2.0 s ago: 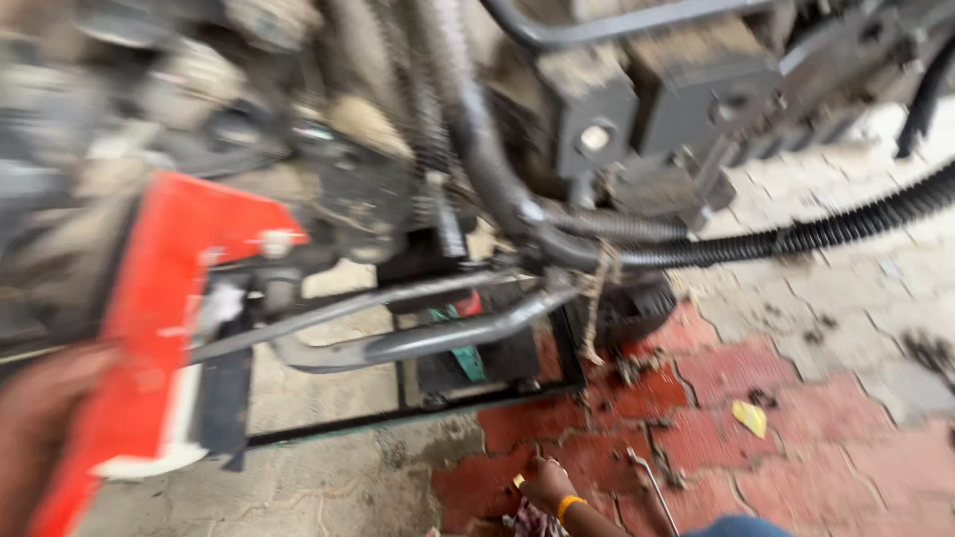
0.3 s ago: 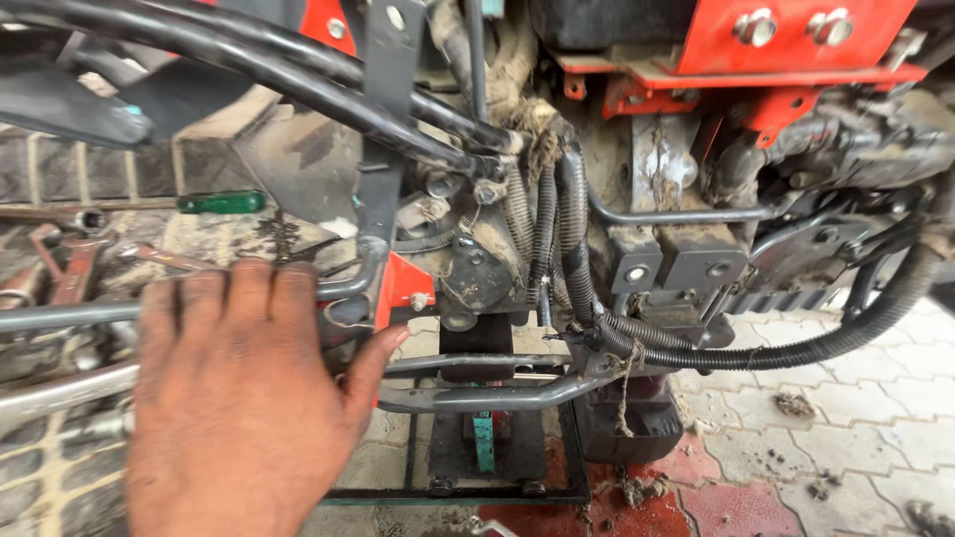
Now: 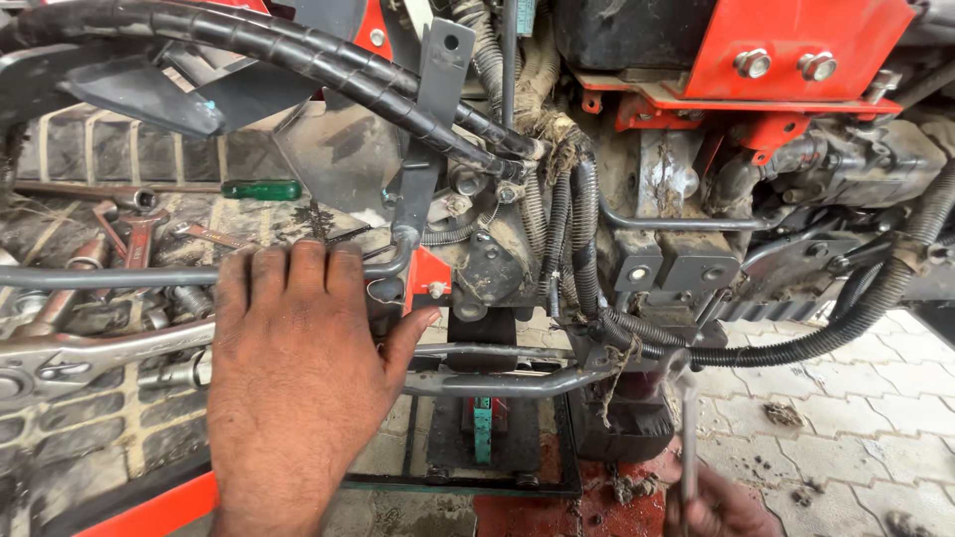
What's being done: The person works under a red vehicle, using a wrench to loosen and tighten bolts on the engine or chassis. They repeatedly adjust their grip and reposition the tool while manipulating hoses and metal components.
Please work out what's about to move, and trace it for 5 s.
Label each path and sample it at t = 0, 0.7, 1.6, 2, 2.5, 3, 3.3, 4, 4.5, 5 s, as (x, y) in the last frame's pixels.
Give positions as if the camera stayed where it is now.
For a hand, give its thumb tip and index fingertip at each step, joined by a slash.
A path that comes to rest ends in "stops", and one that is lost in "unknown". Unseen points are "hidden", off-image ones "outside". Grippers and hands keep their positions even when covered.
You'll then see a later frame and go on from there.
silver ring wrench: (688, 440) (633, 245) (607, 196) (603, 197) (635, 226) (651, 205) (625, 243) (596, 249) (576, 254) (567, 244)
grey corrugated wiring hose: (585, 216) (561, 207) (557, 205) (558, 212) (566, 209) (595, 190) (588, 190) hidden hidden hidden
left hand: (434, 314)/(340, 273) (602, 303)/(569, 276) (602, 336)/(582, 282) (576, 328)/(566, 293) (582, 324)/(570, 294) (590, 261)/(575, 235) (606, 193)/(595, 110) (552, 216)/(560, 156) (546, 218)/(551, 175) (544, 242)/(565, 162)
right hand: (684, 500)/(673, 446) (663, 298)/(655, 253) (592, 208)/(579, 154) (565, 203)/(563, 189) (599, 299)/(580, 272) (568, 292)/(586, 282) (570, 287)/(569, 283) (479, 292)/(497, 271) (493, 278)/(524, 275) (514, 283)/(529, 240)

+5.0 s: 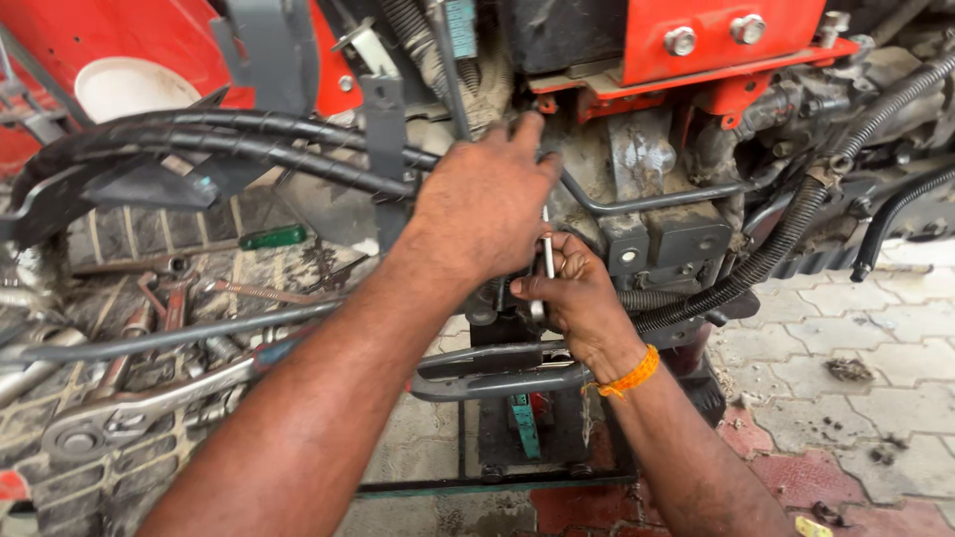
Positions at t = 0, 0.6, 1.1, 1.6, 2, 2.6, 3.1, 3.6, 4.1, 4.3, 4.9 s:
silver ring wrench: (548, 246) (550, 245) (557, 257) (550, 245) (545, 227) (539, 214) (533, 129) hidden hidden hidden (566, 154)
grey corrugated wiring hose: hidden hidden hidden (535, 242) (533, 228) (525, 202) hidden hidden hidden hidden hidden
left hand: (533, 244)/(540, 165) (533, 243)/(536, 172) (541, 225)/(542, 159) (525, 256)/(529, 191) (492, 242)/(528, 165) (471, 204)/(514, 129) (506, 205)/(499, 140) (488, 165)/(469, 125) (525, 165)/(506, 116) (519, 167)/(500, 132) (473, 198)/(506, 120)
right hand: (516, 286)/(525, 242) (557, 266)/(551, 277) (570, 248)/(557, 275) (534, 293)/(559, 270) (510, 281)/(523, 288) (534, 336)/(524, 275) (478, 149)/(495, 172) (356, 4)/(432, 60) (386, 51)/(452, 88) (409, 91)/(460, 122) (494, 256)/(509, 253)

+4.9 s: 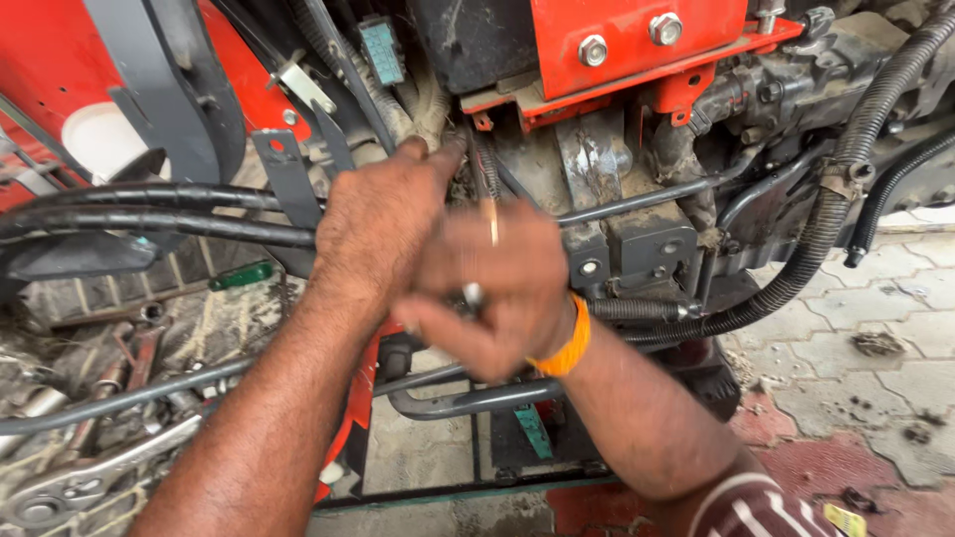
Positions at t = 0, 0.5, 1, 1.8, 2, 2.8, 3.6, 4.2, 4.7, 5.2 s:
silver ring wrench: (480, 186) (540, 218) (560, 220) (554, 218) (544, 210) hidden (519, 267) (510, 261) (524, 229) (534, 270)
grey corrugated wiring hose: hidden (493, 228) (517, 259) (516, 260) (513, 255) hidden hidden hidden (508, 266) (505, 276)
left hand: (425, 222)/(452, 138) (530, 253)/(468, 157) (536, 265)/(502, 196) (519, 271)/(488, 214) (519, 270)/(498, 194) (521, 254)/(488, 212) (524, 231)/(489, 203) (512, 243)/(478, 215) (509, 227)/(482, 206) (526, 214)/(485, 189)
right hand: (413, 303)/(433, 295) (617, 359)/(597, 330) (608, 278)/(638, 262) (593, 297)/(583, 315) (568, 292)/(557, 304) (479, 325)/(469, 311) (484, 325)/(478, 320) (470, 321)/(472, 326) (535, 311)/(546, 281) (537, 321)/(548, 271)

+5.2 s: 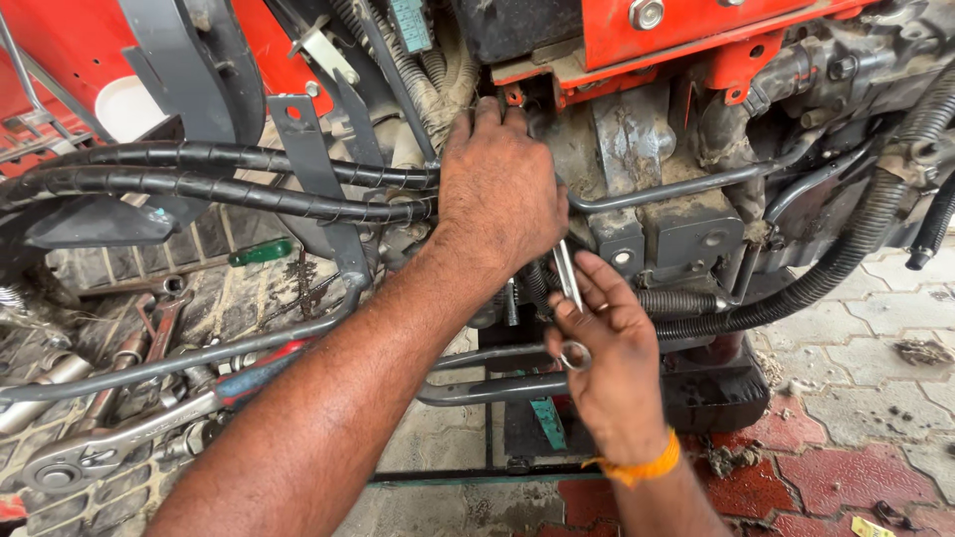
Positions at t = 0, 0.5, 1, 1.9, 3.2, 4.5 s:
silver ring wrench: (561, 257) (562, 240) (564, 272) (545, 251) (540, 258) (550, 252)
left hand: (555, 196)/(513, 168) (548, 189)/(509, 186) (563, 180)/(504, 172) (532, 230)/(511, 188) (542, 223)/(496, 173) (551, 191)/(508, 165)
right hand: (562, 310)/(576, 258) (578, 245)/(552, 229) (569, 219)/(562, 242) (544, 240)/(524, 244) (564, 222)/(548, 282) (540, 252)/(529, 255)

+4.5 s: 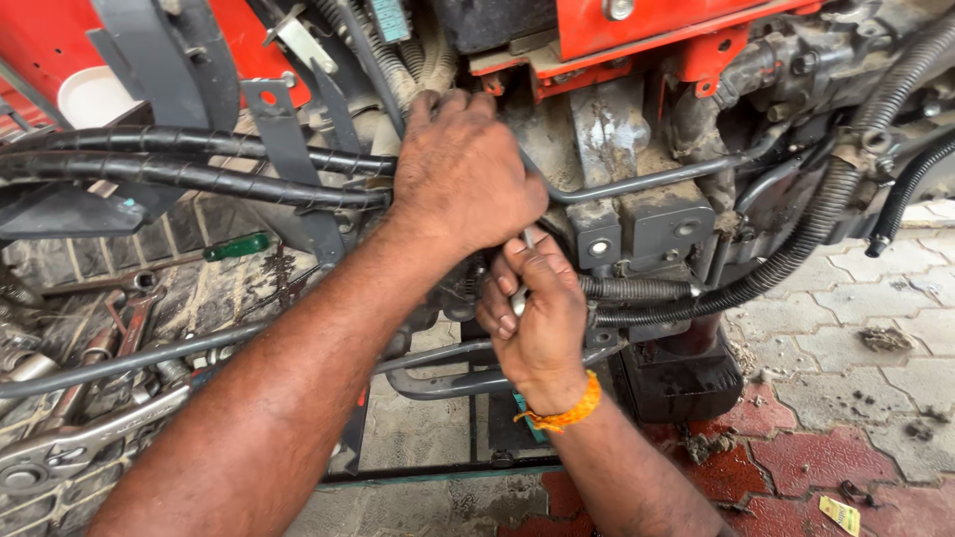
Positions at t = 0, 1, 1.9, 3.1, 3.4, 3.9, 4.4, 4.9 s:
silver ring wrench: (528, 242) (522, 239) (533, 240) (511, 223) (514, 213) (511, 217) (514, 217) (520, 225)
left hand: (528, 182)/(486, 156) (506, 172)/(488, 153) (506, 196)/(477, 160) (494, 168)/(478, 153) (490, 167)/(481, 147) (490, 163)/(473, 157) (508, 177)/(483, 147) (517, 188)/(478, 160)
right hand: (518, 242)/(507, 245) (517, 249)/(509, 254) (537, 242)/(524, 269) (517, 223)/(497, 238) (510, 230)/(500, 251) (494, 234)/(490, 249) (501, 233)/(500, 253) (509, 247)/(498, 242)

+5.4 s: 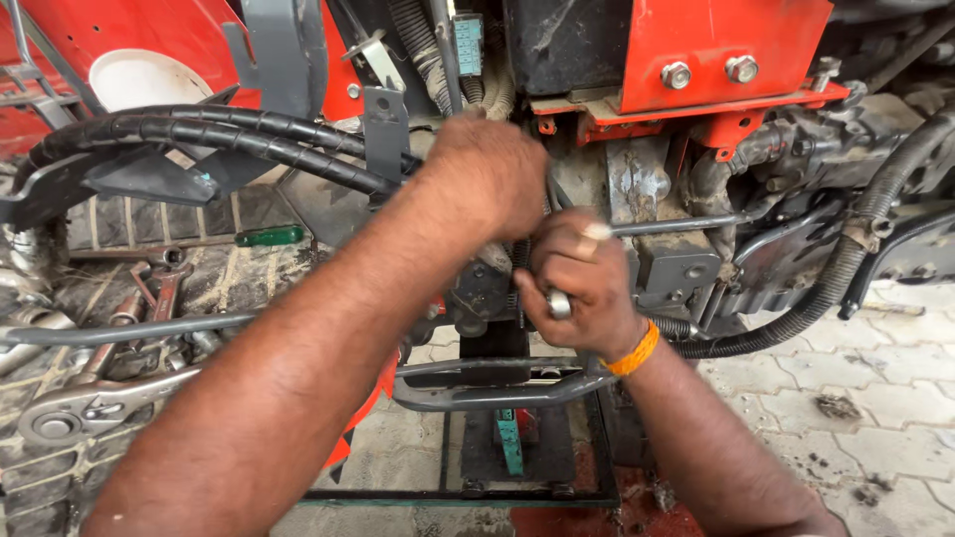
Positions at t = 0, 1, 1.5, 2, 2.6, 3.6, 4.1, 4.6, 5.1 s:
silver ring wrench: (557, 206) (562, 202) (551, 227) (554, 211) (553, 184) (546, 214) (555, 211) (560, 211) (577, 228)
grey corrugated wiring hose: (524, 239) (532, 229) (526, 235) (527, 229) (518, 214) (523, 217) (524, 221) (521, 234) (526, 246)
left hand: (522, 195)/(509, 180) (537, 191)/(503, 184) (532, 189)/(510, 181) (535, 195)/(520, 180) (525, 191)/(519, 182) (528, 187)/(520, 177) (525, 190)/(521, 180) (531, 193)/(507, 194) (542, 192)/(525, 188)
right hand: (519, 273)/(552, 288) (565, 283)/(585, 284) (534, 311)/(550, 314) (510, 341)/(555, 324) (488, 264)/(553, 265) (498, 295)/(534, 295) (511, 290)/(550, 294) (512, 285)/(549, 293) (555, 315)/(604, 327)

